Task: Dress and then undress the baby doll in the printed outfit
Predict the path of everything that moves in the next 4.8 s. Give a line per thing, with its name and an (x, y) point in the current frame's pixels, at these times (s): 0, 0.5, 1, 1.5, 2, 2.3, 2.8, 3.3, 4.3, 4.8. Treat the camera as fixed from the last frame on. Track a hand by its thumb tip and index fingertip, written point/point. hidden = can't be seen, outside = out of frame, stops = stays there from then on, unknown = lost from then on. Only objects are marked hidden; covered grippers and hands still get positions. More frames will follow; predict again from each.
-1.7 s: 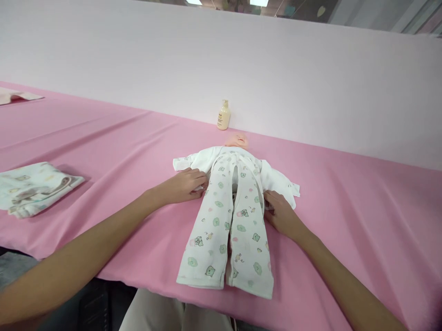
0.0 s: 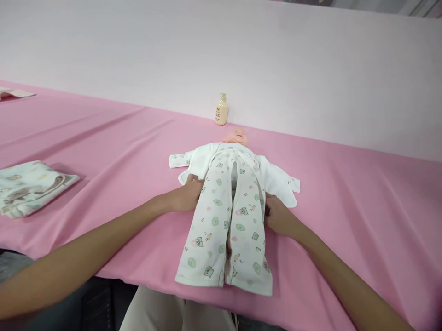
white printed baby shirt: (235, 157) (236, 157) (235, 158) (236, 164) (234, 169) (233, 170) (233, 170) (231, 162) (236, 163) (235, 168)
left hand: (206, 199)/(205, 202) (200, 182)/(195, 187) (187, 174)/(171, 175) (236, 157)/(220, 163) (230, 140)/(216, 151) (232, 143)/(221, 142) (240, 139)/(233, 139) (225, 176)/(211, 171) (256, 196)/(248, 194) (234, 151)/(238, 145)
right hand: (262, 214)/(256, 214) (273, 193)/(274, 198) (285, 195)/(303, 204) (238, 177)/(249, 180) (252, 143)/(256, 155) (236, 144)/(245, 150) (239, 146)/(244, 148) (239, 189)/(244, 192) (278, 174)/(287, 185) (265, 177)/(276, 188)

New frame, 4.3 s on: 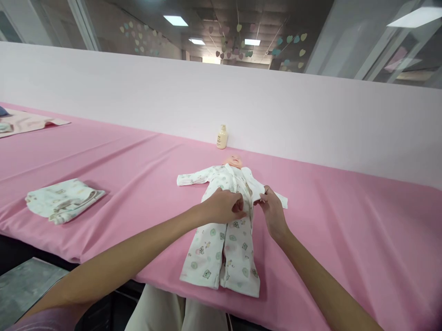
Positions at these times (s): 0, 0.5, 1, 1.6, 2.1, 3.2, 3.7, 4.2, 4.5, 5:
left hand: (245, 210)/(239, 208) (230, 174)/(233, 169) (231, 175)/(237, 172) (233, 189)/(237, 184) (236, 180)/(235, 182) (237, 182)/(234, 180) (235, 180)/(234, 179) (236, 180)/(233, 179) (236, 183)/(232, 179) (239, 184)/(233, 182)
right hand: (260, 193)/(268, 202) (251, 195)/(260, 204) (236, 201)/(242, 204) (238, 182)/(241, 191) (237, 180)/(242, 181) (241, 182)/(237, 179) (241, 184)/(238, 180) (237, 182)/(237, 181) (233, 184)/(235, 182) (233, 183)/(235, 184)

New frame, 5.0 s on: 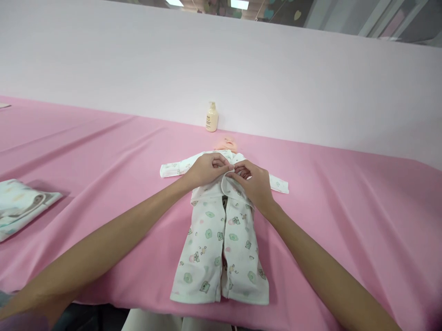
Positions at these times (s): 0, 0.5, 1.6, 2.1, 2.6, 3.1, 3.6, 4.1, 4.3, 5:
left hand: (237, 171)/(229, 170) (236, 171)/(229, 170) (229, 174)/(227, 172) (232, 170)/(227, 165) (235, 168)/(229, 164) (233, 166)/(230, 163) (231, 168)/(228, 164) (227, 174)/(230, 164) (233, 178)/(228, 166) (223, 199)/(234, 161)
right hand: (229, 171)/(232, 172) (227, 174)/(231, 172) (230, 173)/(231, 175) (229, 173)/(236, 175) (234, 170)/(231, 166) (233, 168)/(231, 166) (227, 183)/(240, 178) (242, 184)/(250, 188) (248, 179)/(261, 184) (233, 192)/(246, 198)

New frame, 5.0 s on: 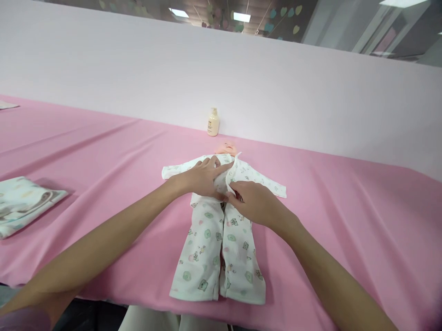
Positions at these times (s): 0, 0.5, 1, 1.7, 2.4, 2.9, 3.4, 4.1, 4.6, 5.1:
left hand: (223, 200)/(234, 164) (218, 200)/(219, 188) (225, 169)/(223, 169) (235, 164)/(233, 162) (235, 160)/(233, 162) (234, 161)/(232, 159) (235, 160)/(229, 157) (234, 162)/(228, 159) (235, 160)/(227, 157) (235, 159)/(229, 155)
right hand: (233, 194)/(245, 199) (228, 195)/(243, 203) (230, 161)/(240, 170) (236, 162)/(239, 167) (238, 163)/(238, 158) (236, 164)/(236, 161) (234, 162)/(235, 162) (232, 163)/(232, 162) stops

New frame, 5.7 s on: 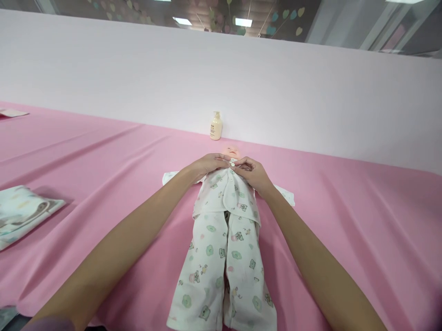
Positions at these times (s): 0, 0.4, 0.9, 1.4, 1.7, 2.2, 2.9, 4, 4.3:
left hand: (236, 167)/(233, 162) (235, 165)/(232, 162) (233, 167)/(235, 165) (234, 171)/(236, 163) (235, 173)/(229, 161) (235, 179)/(237, 162) (232, 160)/(232, 159) stops
right hand: (231, 166)/(234, 165) (233, 165)/(235, 163) (234, 164)/(234, 162) (235, 166)/(232, 164) (243, 161)/(241, 160) (238, 162)/(236, 159) stops

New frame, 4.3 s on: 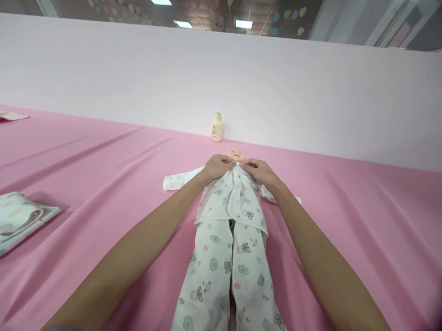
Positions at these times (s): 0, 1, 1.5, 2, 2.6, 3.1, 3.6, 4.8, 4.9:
left hand: (237, 163)/(237, 165) (237, 163)/(234, 164) (227, 161)/(223, 162) (214, 160)/(211, 162) (182, 184)/(180, 180) (171, 181)/(172, 179) (166, 176)/(163, 178) (197, 318)/(199, 282) outside/(193, 307)
right hand: (240, 165)/(239, 165) (237, 164)/(242, 162) (239, 164)/(238, 163) (251, 172)/(249, 165) (287, 203)/(287, 194) (299, 202)/(294, 198) (300, 203)/(304, 202) outside/(278, 321) outside

